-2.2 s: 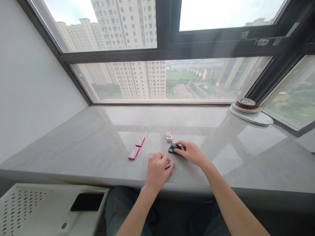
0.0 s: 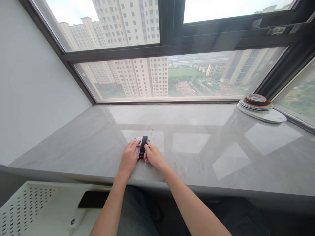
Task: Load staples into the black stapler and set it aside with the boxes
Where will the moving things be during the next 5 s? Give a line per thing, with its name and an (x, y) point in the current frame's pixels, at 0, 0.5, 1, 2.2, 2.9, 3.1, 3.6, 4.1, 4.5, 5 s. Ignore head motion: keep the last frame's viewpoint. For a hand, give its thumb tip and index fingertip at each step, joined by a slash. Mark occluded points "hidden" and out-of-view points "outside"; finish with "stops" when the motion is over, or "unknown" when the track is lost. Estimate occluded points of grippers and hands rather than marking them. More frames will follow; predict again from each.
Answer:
black stapler: (143, 147) (145, 148) (145, 148) (145, 148) (145, 148) (145, 148) (145, 148) (145, 148) (149, 146) (178, 146)
left hand: (135, 150)/(141, 141) (138, 152)/(144, 145) (178, 159)/(177, 148) (178, 159)/(177, 148) (178, 159)/(177, 148) (178, 159)/(177, 148) (178, 159)/(178, 148) (177, 162)/(178, 149) (172, 162)/(174, 156) (181, 163)/(181, 151)
right hand: (145, 145)/(142, 145) (191, 151)/(188, 143) (182, 160)/(182, 148) unknown

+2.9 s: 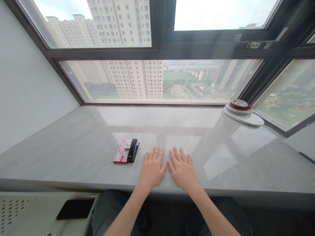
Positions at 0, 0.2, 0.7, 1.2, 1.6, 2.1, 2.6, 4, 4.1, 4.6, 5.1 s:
black stapler: (133, 151) (133, 151) (133, 151) (133, 151) (137, 149) (166, 149) (177, 148) stops
pink staple box: (125, 156) (125, 156) (125, 156) (125, 156) (125, 156) (125, 156) (125, 156) (173, 163) (172, 162) (176, 164) (173, 165)
left hand: (165, 162)/(165, 150) (166, 162)/(165, 150) (165, 162)/(165, 150) (164, 164)/(165, 151) (159, 165)/(162, 158) (168, 166)/(168, 154) (168, 164)/(166, 150) (168, 166)/(169, 154) (168, 167)/(169, 155) (168, 168)/(168, 155) (167, 163)/(168, 160)

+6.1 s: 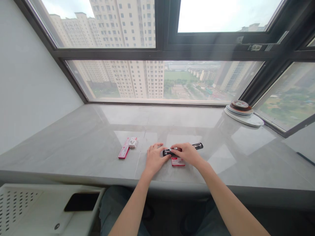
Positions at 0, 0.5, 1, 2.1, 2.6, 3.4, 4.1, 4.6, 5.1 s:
black stapler: (182, 149) (182, 149) (184, 150) (188, 150) (179, 155) stops
pink staple box: (178, 162) (178, 162) (178, 162) (172, 159) (174, 161) stops
pink staple box: (124, 152) (124, 152) (124, 152) (124, 152) (124, 152) (142, 159) (171, 159) stops
pink staple box: (128, 142) (128, 142) (128, 142) (128, 142) (128, 142) (128, 142) (128, 142) (128, 142) (129, 150)
left hand: (169, 156)/(168, 150) (169, 155)/(168, 150) (170, 155)/(169, 150) (168, 165)/(179, 155) (175, 168)/(176, 148) (146, 165)/(146, 152) (174, 170)/(175, 153) (161, 152)/(163, 144) (129, 155)/(129, 145)
right hand: (172, 150)/(172, 151) (173, 153)/(173, 153) (197, 150)/(195, 150) (189, 150)/(189, 150) (182, 156)/(179, 155) (182, 156)/(181, 155) (181, 158)/(180, 158) (181, 157)/(181, 155) (181, 156)/(180, 155)

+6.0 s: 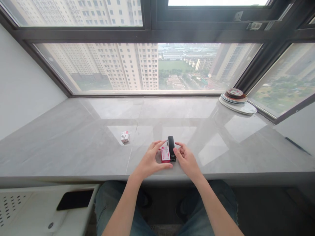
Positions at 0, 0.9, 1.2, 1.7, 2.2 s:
small white box: (125, 137) (163, 141) (163, 140) (204, 131) (216, 131)
pink staple box: (165, 153) (164, 153) (165, 152) (211, 143) (225, 141)
left hand: (171, 164)/(167, 143) (160, 138)/(164, 140) (165, 142)/(163, 138) (207, 132)/(196, 127) (219, 132)/(205, 126)
right hand: (177, 149)/(176, 145) (168, 163)/(167, 151) (169, 163)/(167, 151) unknown

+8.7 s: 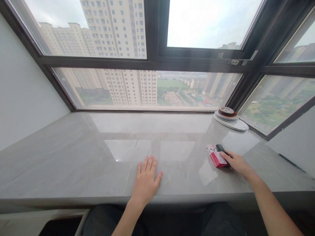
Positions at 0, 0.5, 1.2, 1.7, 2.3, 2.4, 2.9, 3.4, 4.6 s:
black stapler: (223, 155) (170, 156) (181, 159) (180, 159) (180, 161) (179, 162) (160, 163) (171, 161) (172, 156)
small white box: (211, 149) (164, 150) stops
pink staple box: hidden hidden (160, 163) (160, 163) (162, 162) (160, 162) (162, 167) (165, 173) (165, 172)
pink staple box: (219, 159) (163, 160) (145, 154) (119, 158) (119, 166) stops
left hand: (160, 172)/(158, 159) (156, 167)/(154, 157) (147, 156)/(142, 149) (123, 157)/(118, 156) (165, 163)/(161, 153) (163, 164)/(159, 156) (163, 183)/(164, 168) (159, 180)/(160, 168) (158, 178)/(160, 170)
right hand: (223, 152)/(221, 153) (171, 155)/(170, 159) (180, 157)/(180, 159) (180, 157)/(180, 157) (180, 159)/(182, 156) (180, 160)/(181, 156) (157, 163)/(158, 158) (193, 154)/(187, 156) (173, 170)/(175, 175)

